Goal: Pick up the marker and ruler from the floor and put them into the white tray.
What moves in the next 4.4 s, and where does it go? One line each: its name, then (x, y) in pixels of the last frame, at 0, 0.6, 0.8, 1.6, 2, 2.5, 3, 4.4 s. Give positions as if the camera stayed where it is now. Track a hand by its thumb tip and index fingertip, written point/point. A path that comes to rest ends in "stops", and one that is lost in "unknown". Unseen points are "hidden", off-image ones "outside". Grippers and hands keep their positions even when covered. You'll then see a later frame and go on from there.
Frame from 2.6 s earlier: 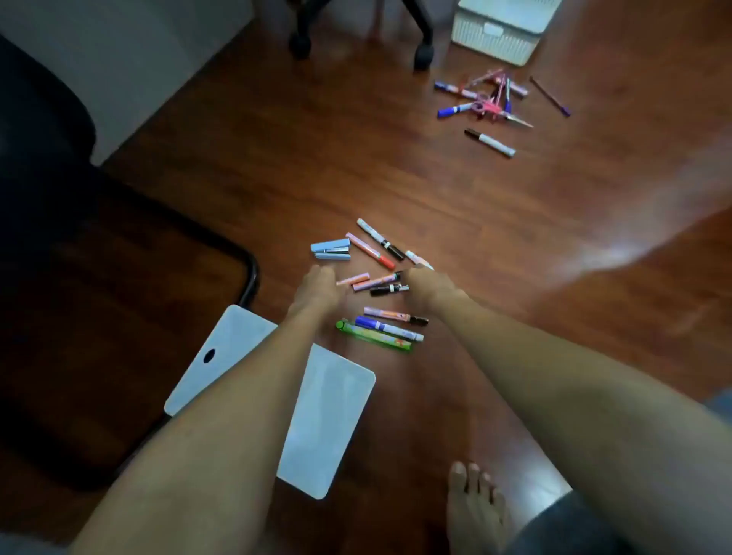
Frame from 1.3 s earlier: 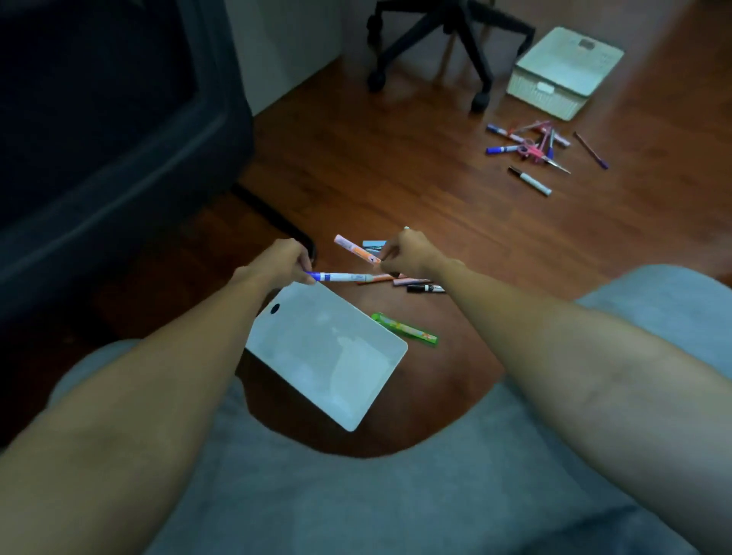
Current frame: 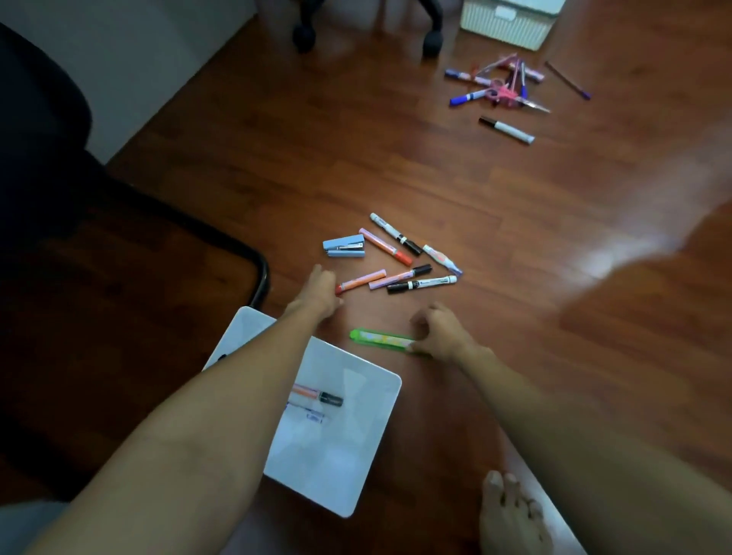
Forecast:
green ruler: (387, 341) (388, 332) (390, 326) (375, 341) (380, 327) (381, 326) (390, 325) (412, 371)
orange marker with red cap: (359, 281) (352, 283) (349, 284) (340, 287) (329, 268) (327, 274) (328, 274) (310, 273)
left hand: (345, 300)/(334, 283) (338, 297)/(330, 292) (335, 298)/(328, 294) (324, 301)/(317, 293) (313, 286)/(307, 282) (311, 292)/(304, 288) (312, 293)/(307, 291) (294, 295)/(287, 292)
right hand: (410, 351)/(415, 326) (419, 345)/(417, 329) (418, 341)/(414, 325) (368, 348)/(391, 321) (378, 336)/(390, 322) (374, 342)/(391, 317) (401, 333)/(399, 318) (425, 279)/(419, 270)

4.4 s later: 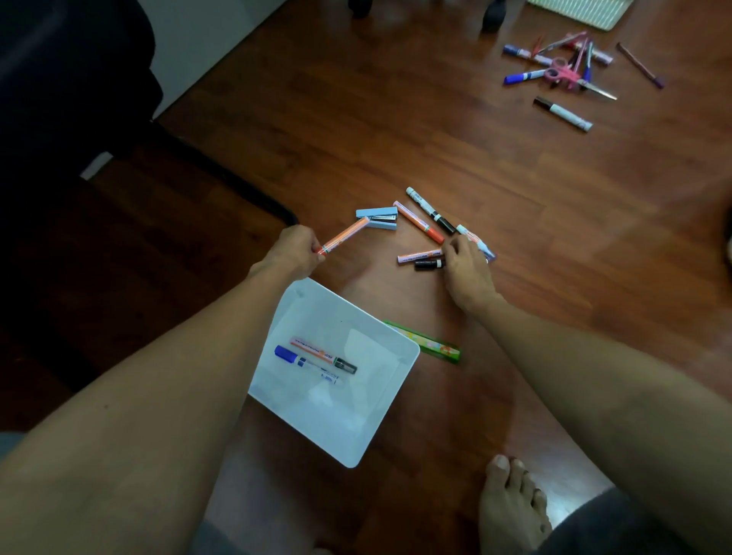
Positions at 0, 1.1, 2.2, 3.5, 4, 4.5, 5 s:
green ruler: (423, 342) (423, 342) (423, 342) (425, 300) (423, 302) (421, 293) (422, 296)
orange marker with red cap: (342, 238) (286, 235) (308, 376) stops
white marker with black cap: (440, 263) (360, 232) (346, 342) stops
orange marker with black cap: (427, 254) (427, 254) (427, 254) (439, 253) stops
left hand: (324, 255)/(318, 252) (270, 275)/(264, 276) (371, 246)/(362, 248) (397, 307)/(403, 283) (393, 295)/(401, 281) (394, 290)/(407, 275) (399, 283)/(413, 273)
right hand: (455, 258)/(451, 249) (347, 243)/(361, 243) (424, 245)/(434, 255) (448, 272)/(464, 262) stops

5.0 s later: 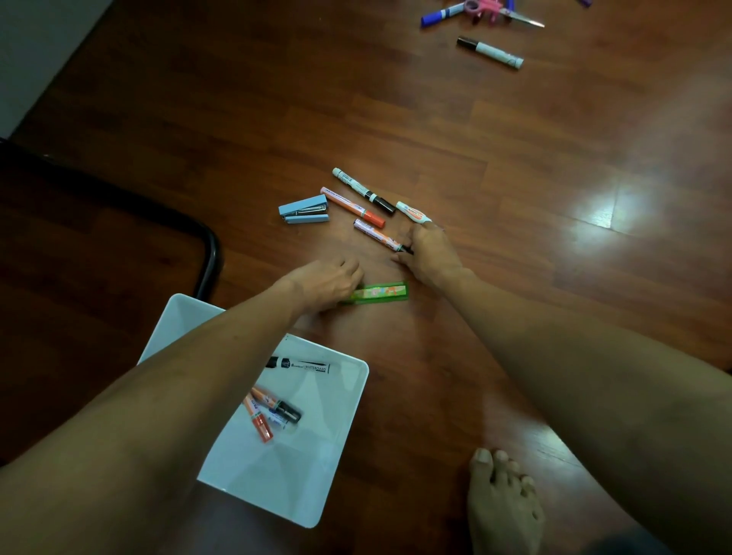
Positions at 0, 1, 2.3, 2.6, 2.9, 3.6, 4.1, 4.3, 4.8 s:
orange marker with black cap: (383, 238) (383, 240) (369, 246) (371, 237) (319, 217) (283, 337) (304, 353) stops
light blue stapler: (304, 209) (304, 209) (313, 214) (303, 215) (233, 208) (223, 366) (265, 375) stops
left hand: (341, 284)/(356, 268) (347, 298)/(350, 276) (299, 232)/(295, 211) (290, 231)/(279, 214) (211, 238)/(197, 217) (198, 419)/(173, 397) (271, 245)/(262, 250) (328, 231)/(325, 233) (359, 211)/(354, 215)
right hand: (395, 256)/(412, 240) (394, 256)/(411, 240) (378, 262)/(393, 251) (376, 259)/(389, 258) (328, 250)/(342, 254) (246, 378)/(284, 361) (347, 240)/(352, 246) (410, 217)/(406, 224) (421, 221)/(428, 221)

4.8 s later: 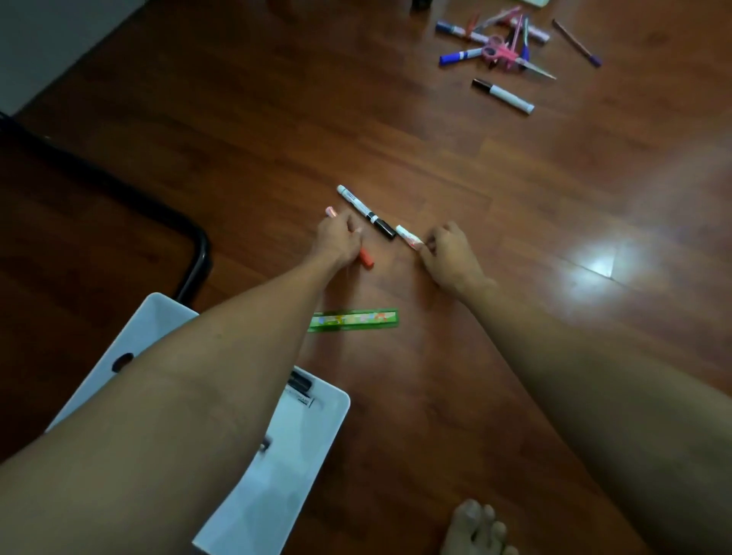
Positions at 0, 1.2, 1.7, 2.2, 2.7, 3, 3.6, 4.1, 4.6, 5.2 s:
green ruler: (349, 319) (349, 319) (349, 319) (349, 319) (350, 317) (350, 302) (352, 299) (354, 302) (359, 275) (276, 224)
orange marker with red cap: (349, 237) (182, 344) (247, 361) stops
white and blue correction pen: (416, 243) (222, 322) (265, 421) stops
white marker with black cap: (366, 212) (366, 212) (366, 212) (365, 212) (367, 212) (367, 214) (369, 213) (370, 214) (374, 215) (319, 173)
left hand: (359, 231)/(353, 234) (167, 360)/(161, 356) (177, 300)/(175, 305) (316, 287)/(304, 280) (307, 328)/(300, 310) (302, 307)/(301, 293) (314, 303)/(306, 281) (314, 300)/(305, 282) (316, 296)/(314, 278) (200, 242)/(192, 223)
right hand: (421, 249)/(428, 249) (217, 357)/(231, 355) (268, 273)/(281, 285) (375, 247)/(378, 250) (372, 234)/(373, 225) (376, 232)/(376, 226) (378, 233)/(380, 225) (377, 234)/(380, 228) (380, 239)/(384, 233) (328, 202)/(336, 198)

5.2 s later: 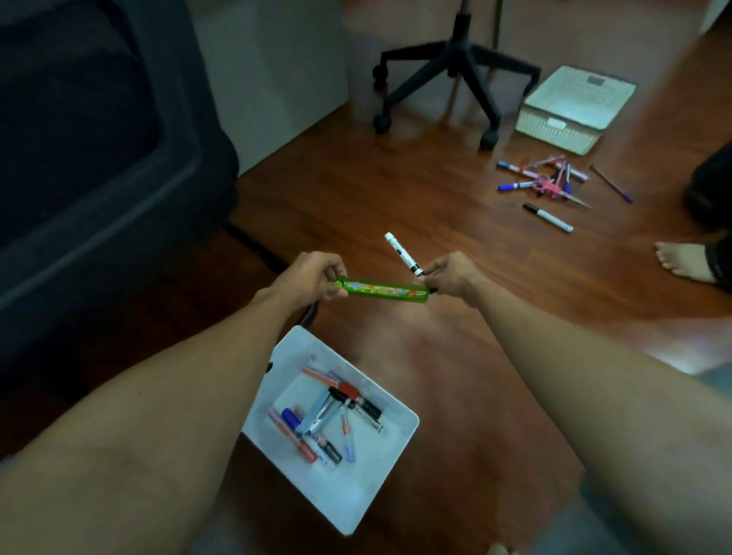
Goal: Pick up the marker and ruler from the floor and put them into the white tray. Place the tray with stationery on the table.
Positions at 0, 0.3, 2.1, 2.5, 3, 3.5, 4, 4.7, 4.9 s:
green ruler: (383, 291) (339, 329) hidden hidden hidden hidden hidden hidden hidden
white marker with black cap: (408, 260) (378, 282) outside stops
left hand: (342, 296)/(341, 284) (293, 332)/(289, 319) unknown
right hand: (418, 282)/(422, 279) (392, 300)/(395, 297) unknown

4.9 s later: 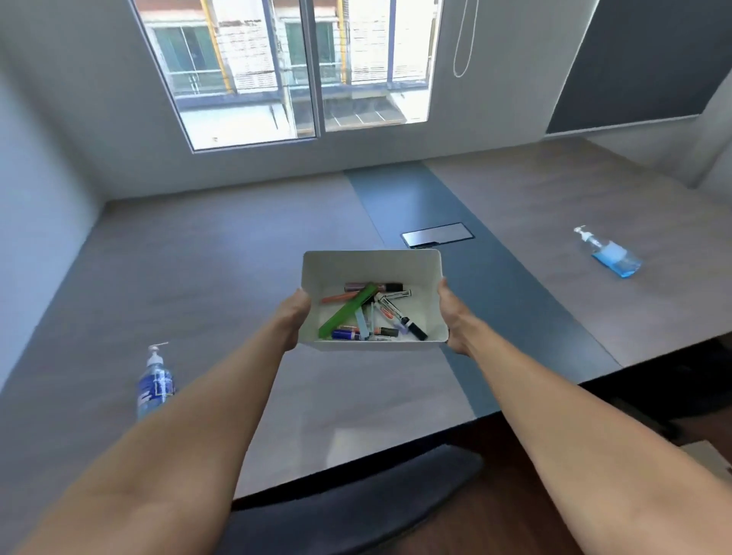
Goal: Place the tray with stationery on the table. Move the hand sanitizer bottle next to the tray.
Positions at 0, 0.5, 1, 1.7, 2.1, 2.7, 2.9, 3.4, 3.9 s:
white plastic tray: (373, 299) (307, 321) (302, 337) stops
blue hand sanitizer pump bottle: (154, 387) (154, 387) (154, 387) (154, 387) (164, 396) (200, 354) stops
left hand: (322, 289)/(330, 298) (243, 321)/(261, 331) (243, 332)/(260, 343) (123, 353)/(130, 361) (148, 393)/(151, 403) (199, 375)/(189, 349) (198, 374)/(190, 348) (227, 404)/(203, 392) (300, 420)/(259, 405)
right hand: (440, 276)/(431, 300) (361, 287)/(363, 309) (354, 303)/(358, 325) (179, 322)/(185, 337) (153, 394)/(160, 397) (208, 367)/(210, 349) (213, 376)/(209, 353) (259, 420)/(260, 406) (343, 413)/(368, 386)

